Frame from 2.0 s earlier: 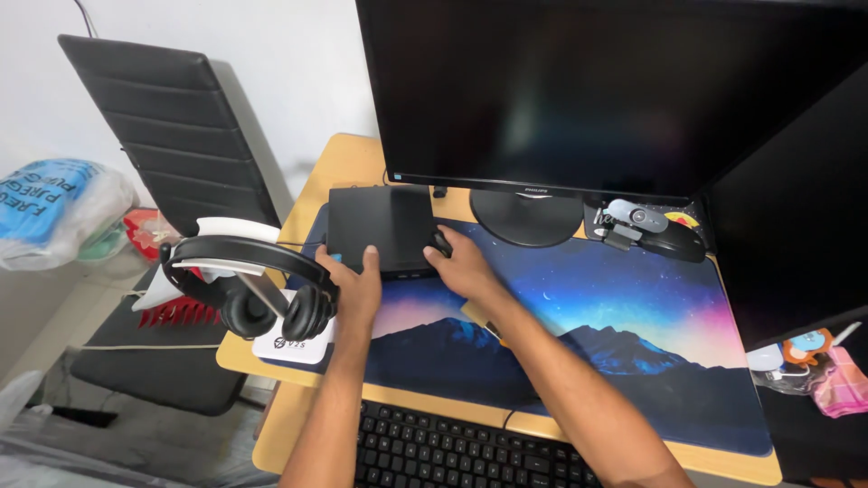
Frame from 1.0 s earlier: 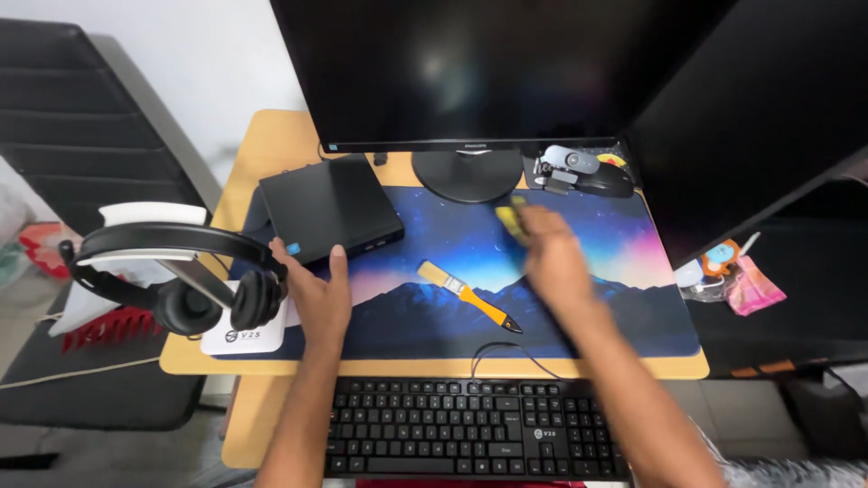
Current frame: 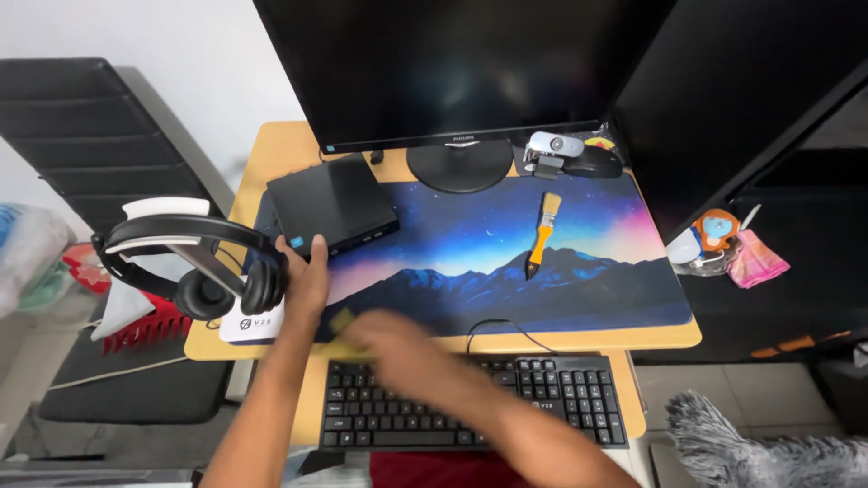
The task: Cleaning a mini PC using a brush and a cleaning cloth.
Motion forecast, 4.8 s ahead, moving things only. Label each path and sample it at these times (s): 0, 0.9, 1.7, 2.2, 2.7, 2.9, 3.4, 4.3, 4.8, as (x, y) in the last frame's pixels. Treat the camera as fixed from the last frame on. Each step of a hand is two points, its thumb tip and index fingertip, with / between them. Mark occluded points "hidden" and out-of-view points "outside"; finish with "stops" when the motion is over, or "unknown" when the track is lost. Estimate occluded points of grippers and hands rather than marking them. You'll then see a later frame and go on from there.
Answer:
black mini PC: (332, 205) (321, 208) (448, 248) (461, 253) stops
orange-handled paintbrush: (542, 235) (542, 235) (542, 235) (543, 231) (561, 241) (587, 275) (560, 341) (450, 348) (555, 290)
yellow and grey cleaning cloth: (347, 335) (611, 252) stops
left hand: (318, 238)/(283, 234) (311, 241)/(276, 239) (428, 286)/(395, 262) (403, 261)/(379, 242) (403, 210)/(398, 205) (403, 216)/(398, 208) (406, 216)/(403, 207) (400, 218)/(398, 210) (410, 326)/(404, 239)
right hand: (375, 357)/(341, 340) (359, 190)/(379, 174) (483, 265)/(493, 239) (530, 261)/(537, 240) (568, 259)/(567, 242) (574, 309)/(575, 282) (556, 364)/(564, 336) (447, 379)/(448, 347) (543, 310)/(562, 276)

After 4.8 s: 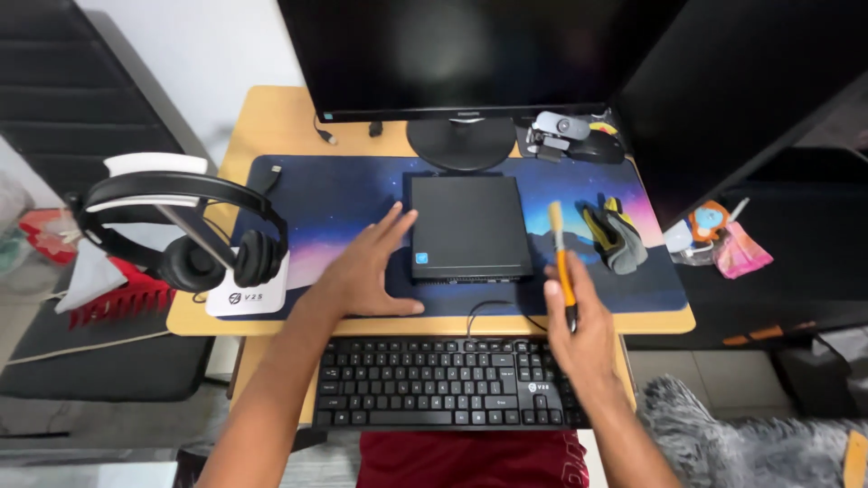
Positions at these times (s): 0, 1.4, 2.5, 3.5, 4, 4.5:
orange-handled paintbrush: (563, 266) (487, 171) (475, 226) (547, 225) (541, 262) (529, 257)
left hand: (413, 299)/(411, 208) (346, 229)/(342, 204) (347, 225)/(351, 205) (360, 227)/(358, 211) (366, 236)/(355, 215) (397, 286)/(400, 212)
right hand: (553, 285)/(572, 251) (472, 166)/(499, 189) (474, 211)/(481, 231) (565, 214)/(558, 228) (546, 272)/(548, 256) (509, 275)/(525, 242)

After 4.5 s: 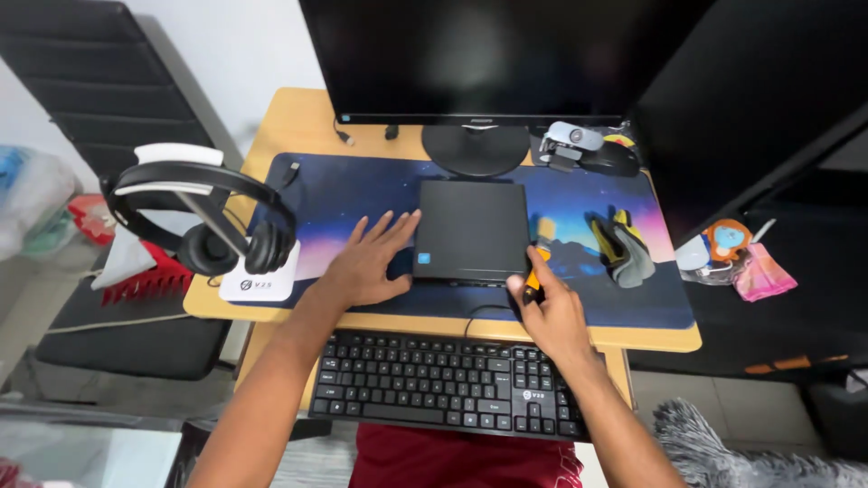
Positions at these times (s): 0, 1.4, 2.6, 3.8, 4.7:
black mini PC: (472, 232) (479, 203) (487, 196) stops
orange-handled paintbrush: (537, 263) (582, 219) (445, 252) (459, 256) (485, 241)
left hand: (405, 281)/(413, 210) (456, 236)/(437, 183) (448, 215)/(435, 177) (458, 217)/(428, 175) (460, 220)/(429, 176)
right hand: (513, 279)/(533, 248) (561, 242)/(579, 208) (451, 277)/(444, 248) (458, 279)/(457, 249) (481, 257)/(483, 230)

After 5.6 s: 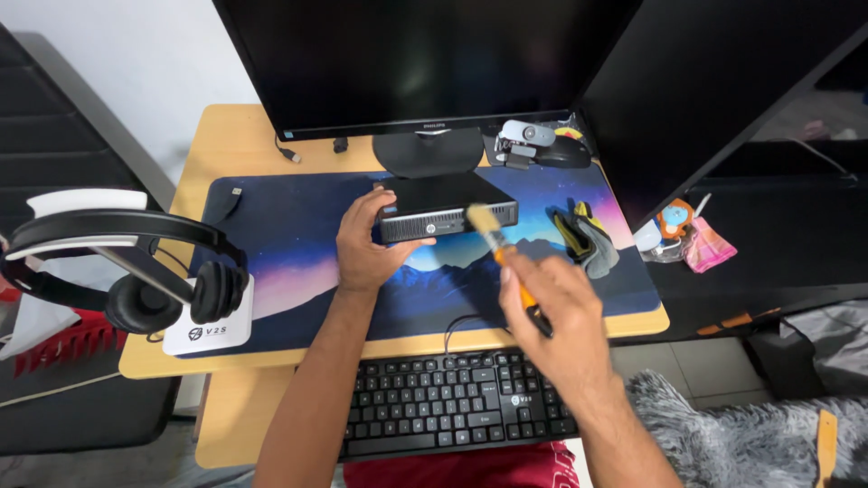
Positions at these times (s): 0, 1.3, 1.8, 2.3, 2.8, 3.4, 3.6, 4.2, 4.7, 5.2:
black mini PC: (445, 207) (444, 207) (445, 208) (445, 208) (445, 204) (436, 161) stops
orange-handled paintbrush: (507, 262) (454, 289) (469, 284) (422, 283) (482, 273) (492, 224) (468, 206) (450, 213) (492, 210) (498, 211)
left hand: (430, 242)/(393, 201) (423, 236)/(391, 198) (430, 241)/(389, 200) (421, 235)/(388, 198) (429, 238)/(388, 197) (411, 162)/(393, 146) (400, 156)/(390, 141) (400, 154)/(391, 138) (399, 153)/(391, 142) (396, 156)/(392, 146)
right hand: (504, 278)/(506, 255) (463, 311)/(462, 284) (475, 302)/(477, 277) (432, 305)/(431, 278) (491, 291)/(492, 268) (501, 256)/(496, 234) (479, 242)/(464, 218) (464, 248)/(449, 226) (499, 234)/(492, 213) (498, 232)/(496, 215)

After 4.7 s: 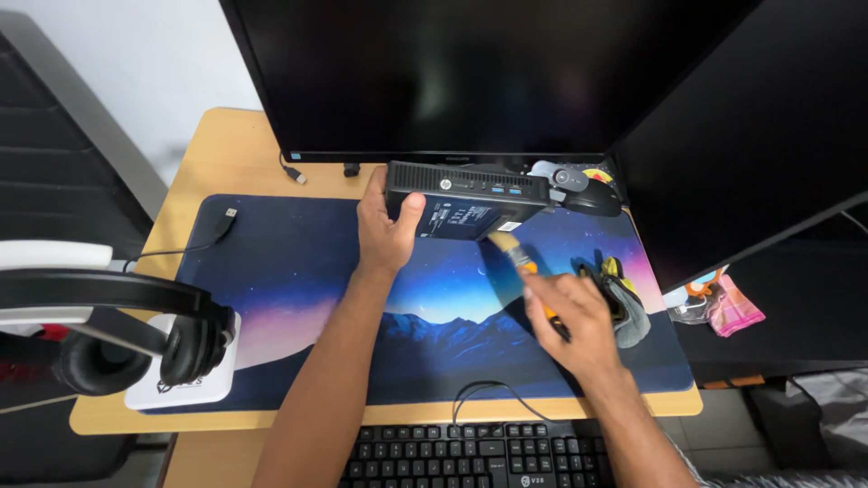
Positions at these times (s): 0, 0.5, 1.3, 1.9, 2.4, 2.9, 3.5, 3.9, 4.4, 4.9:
black mini PC: (465, 198) (462, 201) (420, 204) (471, 210) (480, 208) (490, 231) (451, 306) stops
orange-handled paintbrush: (529, 275) (576, 280) (731, 290) (799, 393) (372, 371) (543, 341) (673, 370) stops
yellow and grey cleaning cloth: (620, 301) (620, 301) (620, 301) (620, 301) (620, 301) (620, 301) (624, 274) (437, 322) (429, 242) (458, 266)
left hand: (422, 193)/(413, 176) (418, 196)/(413, 180) (372, 201)/(378, 200) (441, 215)/(423, 194) (463, 227)/(409, 222) (464, 272)/(443, 226) (365, 340)/(411, 298) (379, 333)/(411, 300) (382, 335)/(409, 301) (415, 294)/(415, 268)
right hand: (529, 296)/(525, 273) (528, 294)/(528, 273) (605, 273)/(574, 265) (605, 339)/(597, 315) (426, 360)/(417, 333) (539, 313)/(553, 273) (648, 316)/(651, 283) (467, 346)/(459, 311) (450, 256)/(447, 230) (498, 269)/(501, 243)

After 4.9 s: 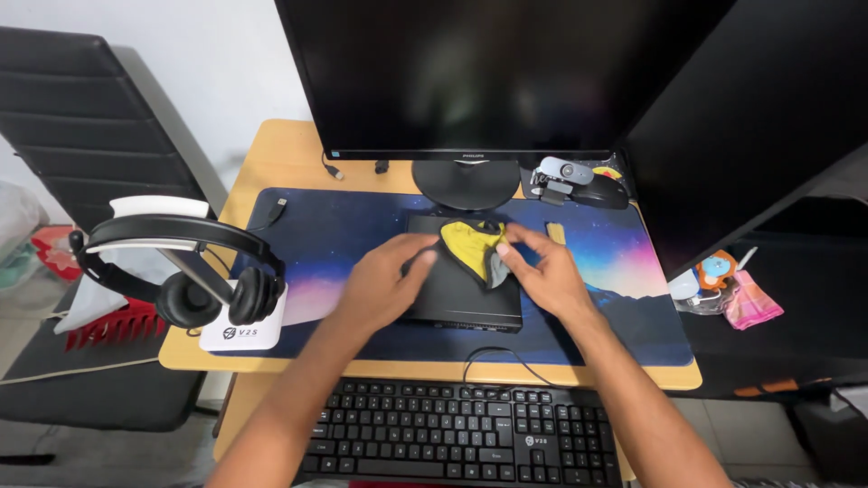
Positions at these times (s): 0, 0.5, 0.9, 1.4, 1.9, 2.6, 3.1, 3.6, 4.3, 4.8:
yellow and grey cleaning cloth: (476, 251) (488, 255) (482, 276) (461, 264) (488, 240) (489, 264) (480, 284) (505, 252) (468, 228) (460, 272)
left hand: (430, 257)/(432, 238) (474, 276)/(468, 243) (472, 268)/(462, 233) (428, 265)/(425, 238) (444, 217)/(431, 208) (441, 259)/(470, 261) (464, 300)/(471, 252) (435, 245)/(428, 215) (403, 237)/(405, 224) (402, 240)/(404, 227)
right hand: (507, 246)/(512, 225) (520, 282)/(515, 260) (517, 269)/(518, 251) (505, 263)/(498, 243) (522, 229)/(527, 213) (506, 272)/(500, 262) (487, 301)/(491, 272) (508, 276)/(502, 239) (469, 245)/(468, 212) (460, 291)/(459, 257)

